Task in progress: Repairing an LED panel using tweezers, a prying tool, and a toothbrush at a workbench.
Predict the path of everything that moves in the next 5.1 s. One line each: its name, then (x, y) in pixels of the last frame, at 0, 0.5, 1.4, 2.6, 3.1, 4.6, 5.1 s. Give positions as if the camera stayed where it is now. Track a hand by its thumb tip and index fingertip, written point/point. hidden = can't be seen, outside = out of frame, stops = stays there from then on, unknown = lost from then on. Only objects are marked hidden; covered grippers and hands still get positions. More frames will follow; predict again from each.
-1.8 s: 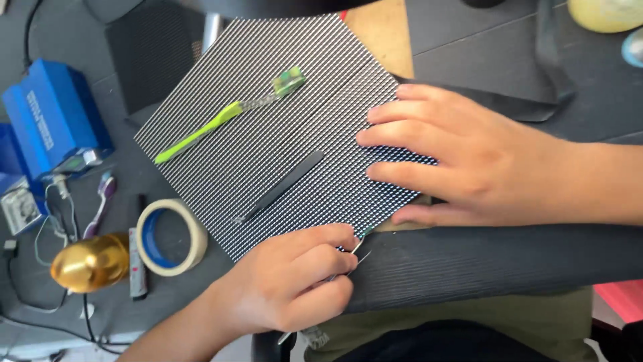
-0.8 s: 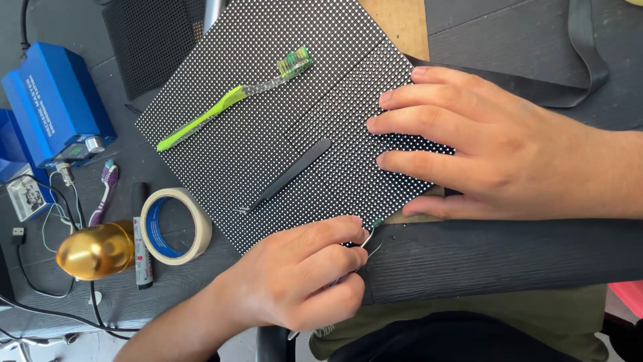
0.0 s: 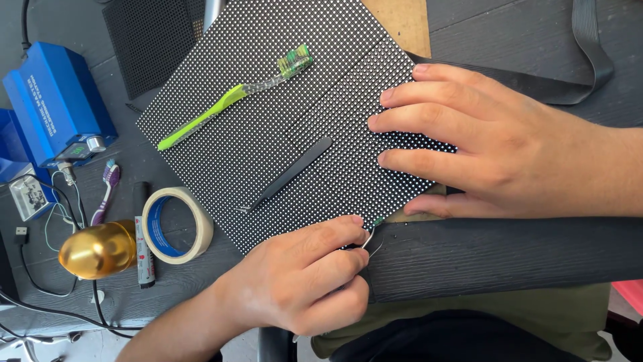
silver curved-tip tweezers: (339, 279) (339, 279) (336, 281) (317, 262) (318, 264) (319, 268) (330, 275)
left hand: (358, 267)/(344, 285) (360, 266)/(346, 284) (358, 266)/(344, 284) (346, 259)/(328, 260) (346, 260)/(329, 260) (349, 257)/(331, 263) (346, 263)/(358, 251)

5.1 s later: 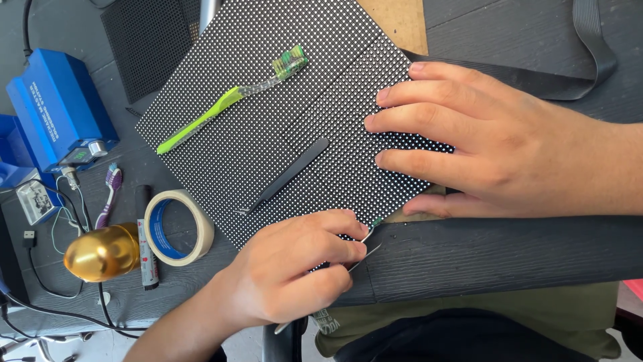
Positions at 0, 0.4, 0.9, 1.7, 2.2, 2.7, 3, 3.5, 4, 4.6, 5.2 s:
silver curved-tip tweezers: (329, 277) (331, 278) (333, 278) (334, 279) (343, 286) (347, 288) (347, 287) (344, 281) (344, 282) (343, 284) (217, 219)
left hand: (345, 264)/(357, 252) (344, 260)/(353, 257) (347, 262)/(345, 268) (347, 260)/(353, 260) (360, 274)/(349, 285) (362, 275)/(351, 289) (362, 277)/(351, 289) (358, 268)/(350, 280) (359, 269)/(350, 281) (359, 272)/(351, 278) (273, 212)/(252, 178)

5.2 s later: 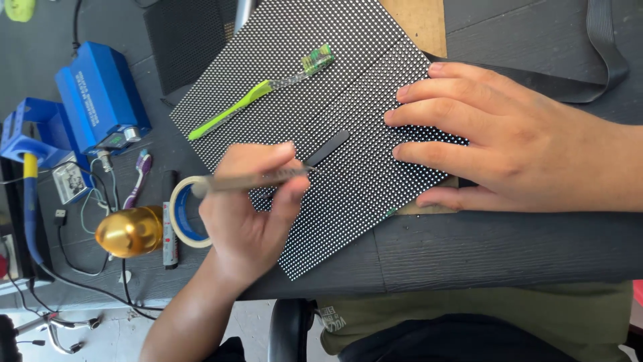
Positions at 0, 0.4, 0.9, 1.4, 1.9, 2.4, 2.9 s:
silver curved-tip tweezers: (256, 180) (283, 142) (300, 134) (305, 132) (327, 158) (272, 222) (238, 261)
left hand: (300, 184)/(286, 151) (281, 136)/(276, 103) (288, 135)/(287, 108) (280, 124)/(284, 97) (284, 152)/(298, 127) (230, 170)/(234, 162) (86, 258)/(135, 254)
right hand: (415, 204)/(402, 152) (417, 212)/(404, 168) (492, 254)/(533, 209) (553, 183)/(590, 191) (578, 148)/(583, 122) (525, 103)/(546, 94) outside/(560, 138)

